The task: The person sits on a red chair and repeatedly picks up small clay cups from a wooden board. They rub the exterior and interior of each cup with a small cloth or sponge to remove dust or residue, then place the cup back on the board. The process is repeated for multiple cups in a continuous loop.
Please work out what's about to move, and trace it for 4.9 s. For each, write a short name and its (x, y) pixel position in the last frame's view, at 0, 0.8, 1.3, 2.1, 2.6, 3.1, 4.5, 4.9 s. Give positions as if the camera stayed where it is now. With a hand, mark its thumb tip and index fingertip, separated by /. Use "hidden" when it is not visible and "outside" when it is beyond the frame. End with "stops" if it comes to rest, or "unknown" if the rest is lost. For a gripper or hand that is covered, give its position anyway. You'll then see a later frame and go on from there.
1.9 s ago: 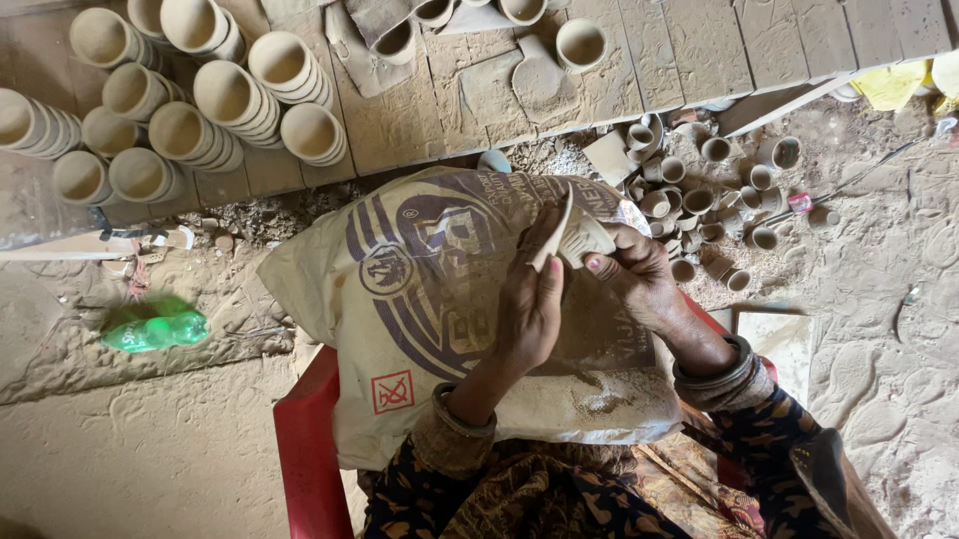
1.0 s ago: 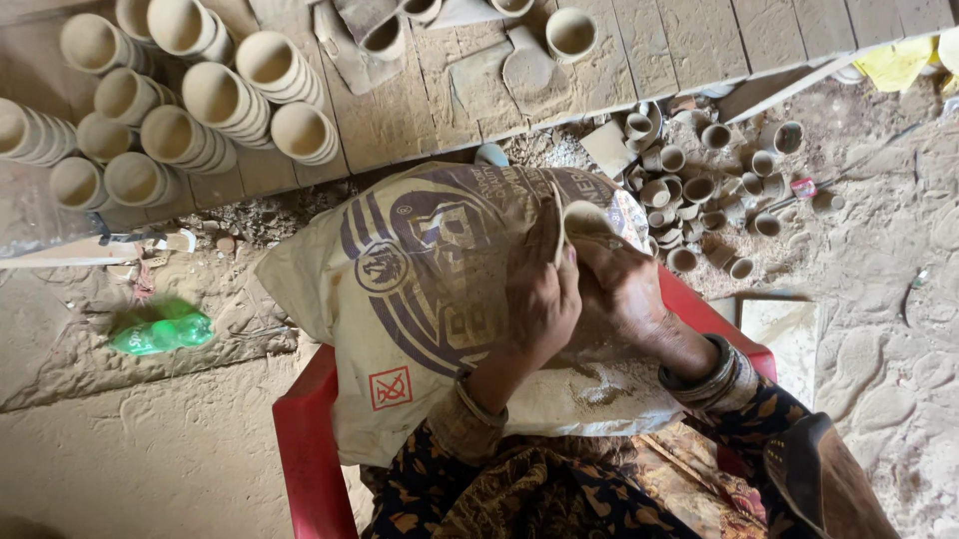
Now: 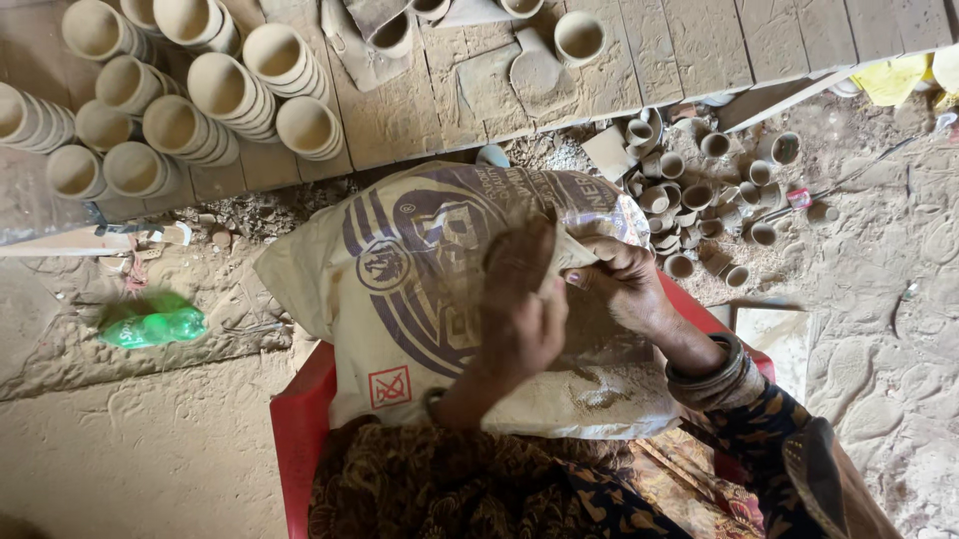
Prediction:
small ribbed clay cup: (574, 252) (579, 227) (582, 232) (578, 255) (566, 243) (580, 255) (570, 244) (590, 251)
beige sanding cloth: (542, 247) (551, 227) (559, 245) (558, 257) (539, 228) (559, 256) (474, 201) (568, 251)
left hand: (546, 264)/(535, 222) (563, 243)/(556, 218) (564, 255)/(549, 216) (543, 254)/(535, 226) (550, 235)/(541, 207) (551, 246)/(542, 215) (470, 235)/(475, 208) (574, 272)/(565, 226)

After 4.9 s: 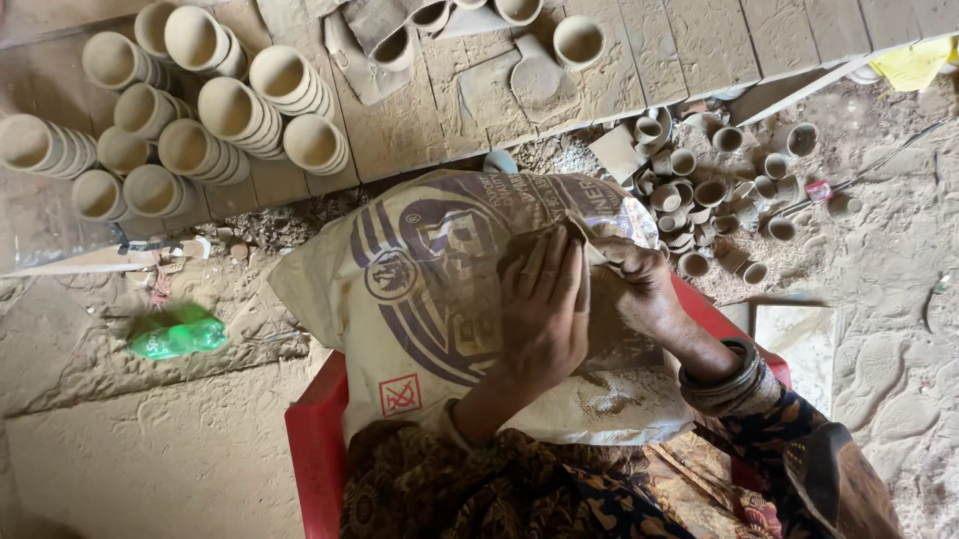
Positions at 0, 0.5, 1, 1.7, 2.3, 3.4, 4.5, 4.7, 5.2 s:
small ribbed clay cup: (596, 252) (588, 233) (589, 242) (555, 281) outside (566, 232) (600, 263) (628, 248) (613, 271)
beige sanding cloth: (571, 255) (559, 233) (572, 268) (561, 320) (424, 36) (556, 290) (592, 272) (599, 263) (602, 287)
left hand: (578, 276)/(567, 229) (573, 260)/(562, 224) (583, 272)/(569, 231) (542, 288)/(564, 250) outside (542, 224)/(554, 237) (612, 283)/(619, 266) (608, 285)/(615, 274) (625, 299)/(630, 284)
right hand: (593, 269)/(583, 251) (582, 266)/(576, 252) (579, 278)/(578, 262) (589, 268)/(597, 244) (527, 343)/(537, 311) (552, 246)/(583, 205) (613, 219)/(588, 237) (638, 246)/(613, 226) (606, 274)/(612, 241)

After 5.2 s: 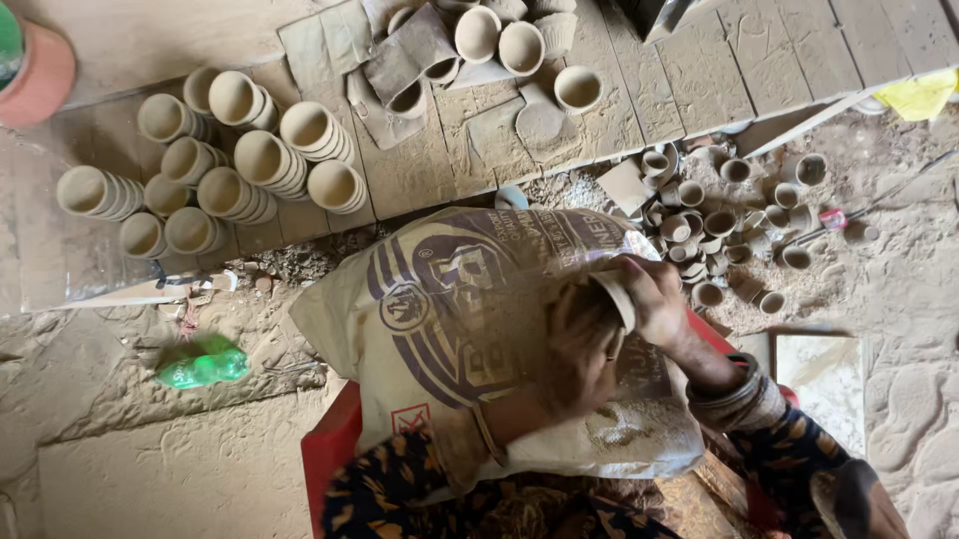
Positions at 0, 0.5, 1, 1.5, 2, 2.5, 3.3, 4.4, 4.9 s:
small ribbed clay cup: (614, 293) (613, 283) (612, 290) (607, 273) (597, 308) (604, 276) (665, 244) (539, 270) (401, 197)
beige sanding cloth: (599, 305) (579, 303) (590, 293) (597, 300) (575, 310) (594, 294) (600, 274) (485, 265) (329, 267)
left hand: (621, 316)/(626, 302) (609, 294)/(613, 290) (614, 313)/(621, 284) (619, 310)/(623, 288) (588, 295)/(597, 275) (626, 295)/(621, 282) (576, 275)/(583, 254) (463, 252)/(486, 240) (298, 274)/(308, 252)
right hand: (608, 296)/(612, 266) (620, 266)/(606, 259) (604, 265)/(606, 245) (612, 263)/(598, 262) (596, 286)/(591, 258) (626, 267)/(609, 258) (686, 220)/(648, 222) (560, 293)/(559, 239) (444, 184)/(443, 181)

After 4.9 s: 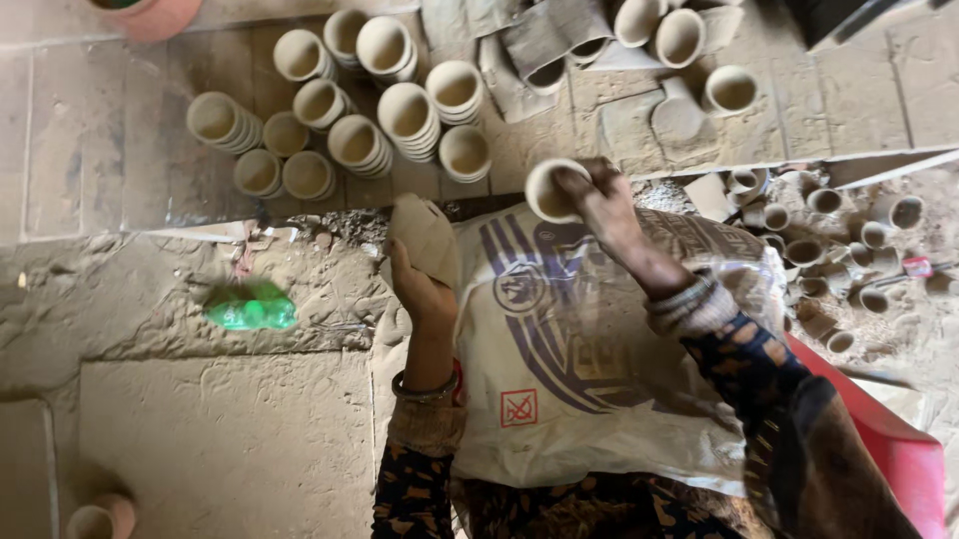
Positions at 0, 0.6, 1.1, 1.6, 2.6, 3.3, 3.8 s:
small ribbed clay cup: (557, 190) (472, 145) (499, 138) stops
small ribbed clay cup: (679, 37) (679, 37) (679, 37) (705, 36) (745, 249) hidden hidden
beige sanding cloth: (424, 240) (436, 239) (447, 242) (461, 251) (527, 247) (804, 393) (755, 300)
left hand: (395, 242)/(403, 220) (396, 239)/(410, 216) (405, 236)/(427, 210) (420, 243)/(442, 224) (496, 255)/(514, 228) (794, 399)/(837, 320) (796, 307)/(759, 252)
right hand: (570, 177)/(562, 172) (493, 153)/(503, 138) (713, 134)/(765, 85) (671, 68)/(673, 58) (739, 217)/(667, 211) (738, 329)/(702, 295) (712, 312)/(714, 280)

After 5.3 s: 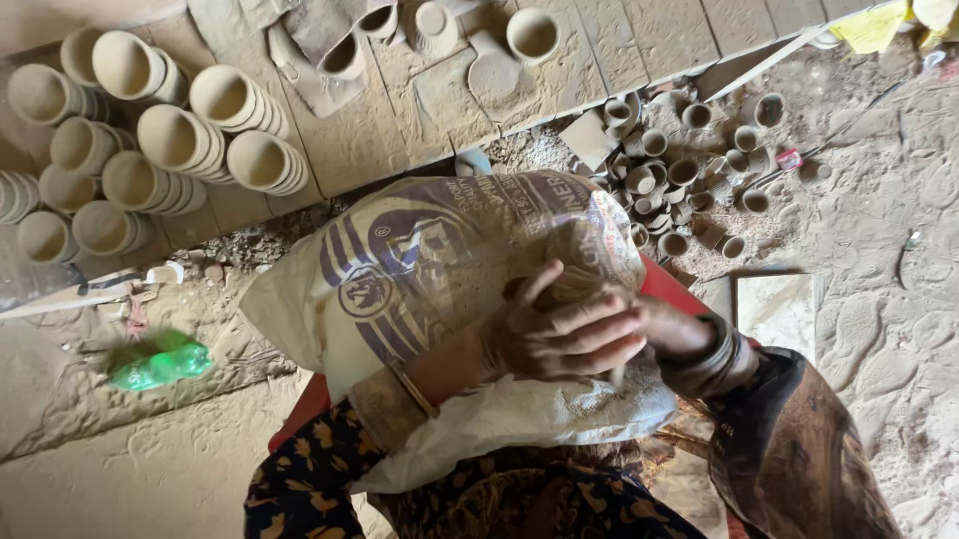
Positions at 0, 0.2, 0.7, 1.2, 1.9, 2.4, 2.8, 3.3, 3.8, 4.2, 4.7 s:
small ribbed clay cup: hidden hidden hidden hidden (585, 266) (598, 237) (580, 230) (568, 259) (559, 248) (568, 251) (575, 266)
beige sanding cloth: (605, 359) (603, 359) (596, 360) (621, 355) (497, 229) (559, 279) (546, 271) (551, 273) (554, 273) (530, 256) (563, 280)
left hand: (614, 329)/(612, 280) (574, 278)/(570, 237) (618, 350)/(612, 302) (588, 271)/(578, 242) (509, 266)/(502, 230) (581, 283)/(607, 273) (568, 265)/(572, 256) (588, 310)/(573, 281) (589, 281)/(583, 261) (560, 279)/(568, 263) (571, 271)/(564, 255)
right hand: (551, 302)/(546, 278) (553, 282)/(553, 266) (550, 310)/(541, 284) (557, 294)/(543, 267) (613, 220)/(563, 231) (609, 240)/(588, 214) (593, 213)/(570, 196) (566, 232)/(562, 216) (571, 221)/(557, 219) (574, 229)/(547, 231) (583, 238)/(557, 229)

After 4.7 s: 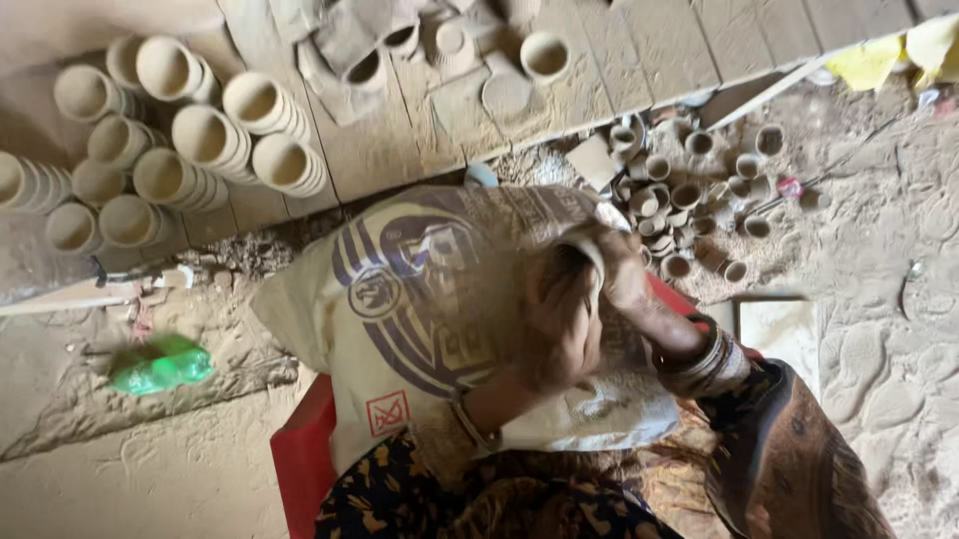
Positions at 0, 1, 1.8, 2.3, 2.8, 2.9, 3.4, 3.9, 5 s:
small ribbed clay cup: (581, 258) (598, 244) (572, 254) (587, 236) (572, 271) (580, 264) (582, 247) (577, 260) (610, 252)
beige sanding cloth: (569, 269) (586, 275) (564, 270) (556, 271) (552, 276) (568, 280) (576, 276) (577, 285) (466, 243)
left hand: (578, 261)/(571, 246) (600, 297)/(602, 276) (582, 290)/(580, 277) (595, 278)/(595, 269) (574, 291)/(576, 283) (596, 308)/(604, 299) (593, 287)/(587, 280) (598, 308)/(594, 281) (450, 240)/(466, 222)
right hand: (591, 230)/(565, 223) (593, 235)/(592, 204) (574, 246)/(567, 230) (592, 242)/(576, 222) (588, 236)/(563, 229) (590, 247)/(572, 239) (583, 247)/(571, 232) (592, 242)/(573, 241) (639, 199)/(593, 197)

